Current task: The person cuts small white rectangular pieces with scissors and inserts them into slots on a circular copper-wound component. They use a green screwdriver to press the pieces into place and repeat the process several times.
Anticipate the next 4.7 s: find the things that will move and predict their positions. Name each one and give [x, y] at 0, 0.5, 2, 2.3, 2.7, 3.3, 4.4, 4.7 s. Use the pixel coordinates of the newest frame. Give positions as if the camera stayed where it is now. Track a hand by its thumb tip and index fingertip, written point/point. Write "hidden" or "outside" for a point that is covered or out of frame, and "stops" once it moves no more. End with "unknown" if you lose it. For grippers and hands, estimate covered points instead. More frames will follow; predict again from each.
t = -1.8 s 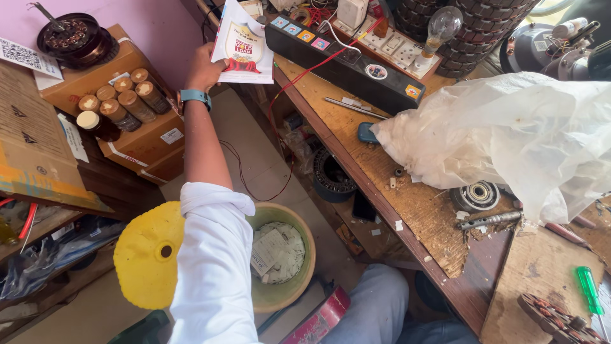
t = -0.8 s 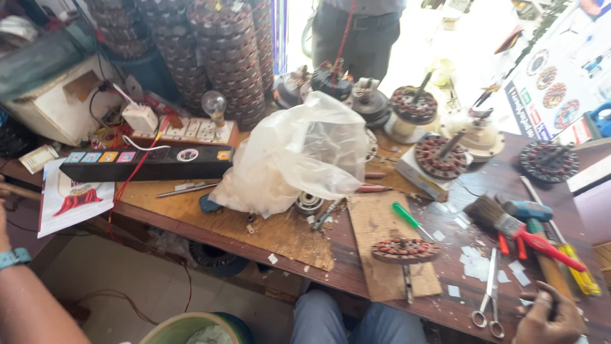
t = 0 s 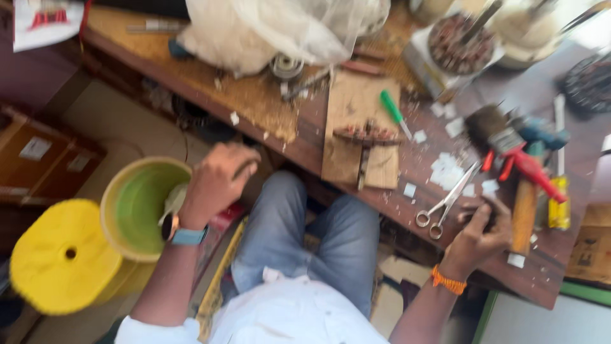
steel scissors: [447, 203] [447, 203] [433, 202] [429, 212] [445, 243] [371, 258] [362, 252] [394, 241]
small white rectangular insulation piece: [410, 190] [410, 190] [311, 198] [319, 218] [340, 225] [378, 222] [367, 212] [360, 204]
left hand: [252, 167]/[254, 155] [362, 219]/[369, 203] [310, 198]/[314, 200] [316, 218]/[321, 212] [339, 220]/[344, 219] [377, 216]/[379, 216] [369, 204]/[370, 205] [352, 205]/[354, 202]
right hand: [485, 204]/[482, 196] [464, 206]/[459, 200] [421, 236]/[427, 228] [416, 241]/[438, 224] [419, 263]/[428, 243] [349, 302]/[342, 264] [343, 285]/[342, 272] [363, 270]/[363, 251]

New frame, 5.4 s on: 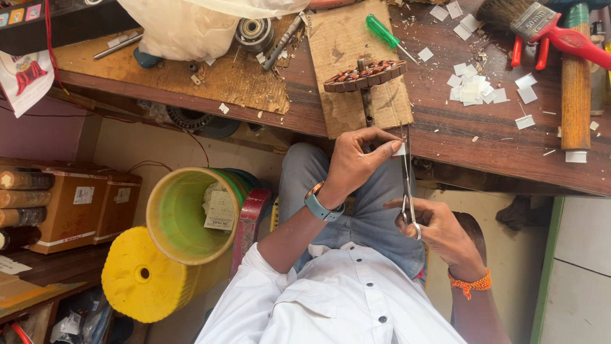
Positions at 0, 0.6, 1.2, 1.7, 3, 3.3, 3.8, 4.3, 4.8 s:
steel scissors: [408, 186] [409, 186] [425, 185] [444, 97] stops
small white rectangular insulation piece: [399, 149] [400, 151] [395, 141] [371, 183] [372, 167] [359, 160] [365, 141] [377, 144] [364, 167]
left hand: [396, 145]/[399, 141] [398, 147]/[400, 143] [389, 139]/[391, 135] [369, 184]/[367, 179] [367, 166]/[370, 166] [357, 157]/[358, 158] [366, 149]/[363, 140] [373, 150]/[373, 145] [360, 165]/[361, 166]
right hand: [398, 231]/[388, 210] [397, 234]/[390, 213] [417, 223]/[413, 212] [458, 133]/[470, 114] [377, 177]/[379, 169] [364, 164]/[366, 153] [370, 142]/[369, 139] [385, 146]/[384, 135] [368, 173]/[373, 168]

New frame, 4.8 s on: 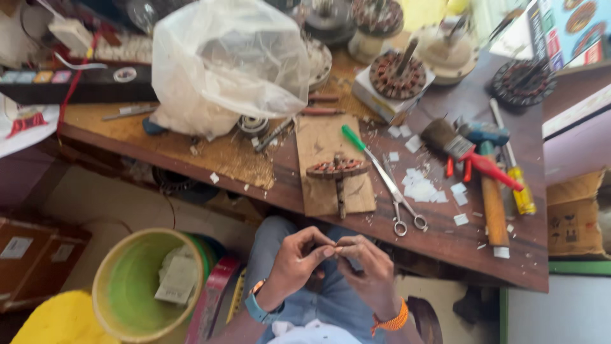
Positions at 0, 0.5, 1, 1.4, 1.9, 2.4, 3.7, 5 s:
small white rectangular insulation piece: [335, 249] [337, 264] [328, 255] [328, 255] [319, 267] [316, 266] [416, 277] [360, 177]
left hand: [331, 247]/[332, 248] [332, 266]/[331, 264] [322, 259]/[322, 254] [322, 253]/[323, 251] [314, 271]/[316, 262] [312, 269]/[306, 262] [345, 165]/[348, 130] [342, 184]/[344, 161]
right hand: [338, 255]/[343, 251] [338, 268]/[341, 264] [331, 256]/[330, 250] [331, 257]/[332, 250] [322, 262]/[325, 263] [317, 264]/[317, 265] [422, 278]/[421, 274] [364, 178]/[367, 175]

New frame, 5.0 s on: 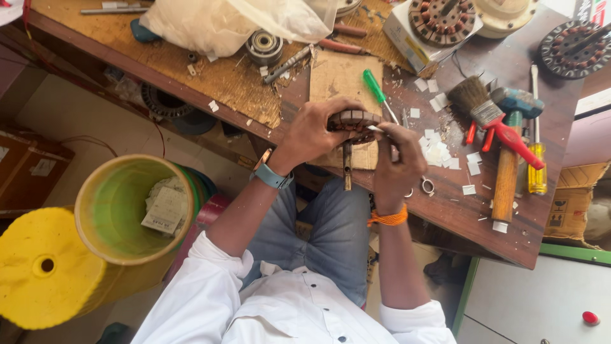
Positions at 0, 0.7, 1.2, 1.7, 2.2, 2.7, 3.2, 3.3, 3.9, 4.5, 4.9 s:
small white rectangular insulation piece: [375, 129] [362, 129] [378, 117] [374, 118] [380, 120] [371, 124] [371, 125] [370, 125] hidden hidden [361, 137]
copper-wound stator with shaft: [351, 124] [352, 114] [359, 118] [360, 119] [365, 120] [358, 126] [361, 124] [361, 124] [366, 121] [363, 122] [351, 130]
left hand: [355, 134]/[362, 109] [356, 123]/[364, 100] [361, 125]/[364, 104] [360, 124]/[366, 103] [369, 127]/[374, 103] [363, 127]/[375, 107] [364, 131]/[369, 124] [365, 132]/[369, 124] [362, 129]/[366, 121] [362, 135]/[365, 123] [349, 147]/[365, 120]
right hand: [379, 131]/[384, 127] [366, 129]/[370, 127] [385, 120]/[387, 117] [380, 122]/[382, 115] [386, 123]/[387, 117] [380, 126]/[381, 123] [382, 127]/[381, 122] [380, 128]/[380, 123] [376, 129]/[374, 119] [377, 137]/[371, 127] [359, 143]/[375, 118]

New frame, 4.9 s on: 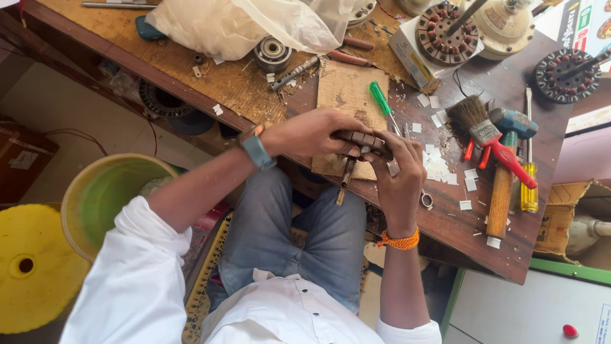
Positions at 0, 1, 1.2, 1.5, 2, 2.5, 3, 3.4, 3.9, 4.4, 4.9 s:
copper-wound stator with shaft: [358, 142] [355, 153] [354, 167] [357, 168] [354, 165] [353, 165] [353, 164] [358, 134] [357, 142] stops
green-handled screwdriver: [383, 103] [383, 103] [383, 103] [383, 103] [383, 103] [383, 103] [383, 103] [383, 103] [427, 105] [426, 163] [397, 166]
left hand: [354, 159]/[370, 133] [363, 163]/[351, 145] [358, 176]/[355, 154] [359, 183]/[355, 154] [361, 179]/[347, 159] [360, 181]/[348, 163] [349, 177]/[346, 152] [345, 142]/[354, 127] [353, 157]/[355, 133] [354, 159]/[350, 135] [352, 160]/[362, 130]
right hand: [364, 155]/[381, 133] [361, 163]/[369, 141] [362, 176]/[369, 152] [365, 182]/[379, 155] [361, 180]/[370, 158] [363, 179]/[370, 163] [359, 174]/[365, 156] [400, 114]/[394, 100] [413, 107]/[417, 97] [414, 160]/[437, 152] [383, 161]/[404, 156]

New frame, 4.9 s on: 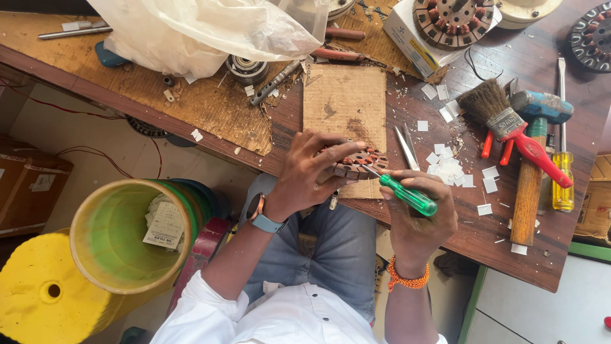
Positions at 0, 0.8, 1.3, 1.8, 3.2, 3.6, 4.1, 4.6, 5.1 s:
copper-wound stator with shaft: [354, 161] [354, 153] [353, 150] [357, 149] [356, 132] [352, 130] [347, 126] stops
green-handled screwdriver: [401, 191] [449, 205] [427, 183] [421, 168] [366, 106] stops
left hand: [351, 181]/[358, 150] [335, 164]/[349, 146] [350, 163]/[359, 143] [359, 162]/[379, 137] [349, 156]/[365, 121] [344, 150]/[355, 126] [316, 140]/[314, 113] [252, 183]/[253, 181] [286, 242]/[288, 237]
right hand: [384, 185]/[408, 179] [434, 200]/[444, 187] [410, 178]/[421, 163] [404, 163]/[415, 152] [393, 122]/[390, 106] [361, 147]/[364, 118] [357, 142]/[365, 109] [467, 150]/[471, 136] [442, 194]/[427, 176]

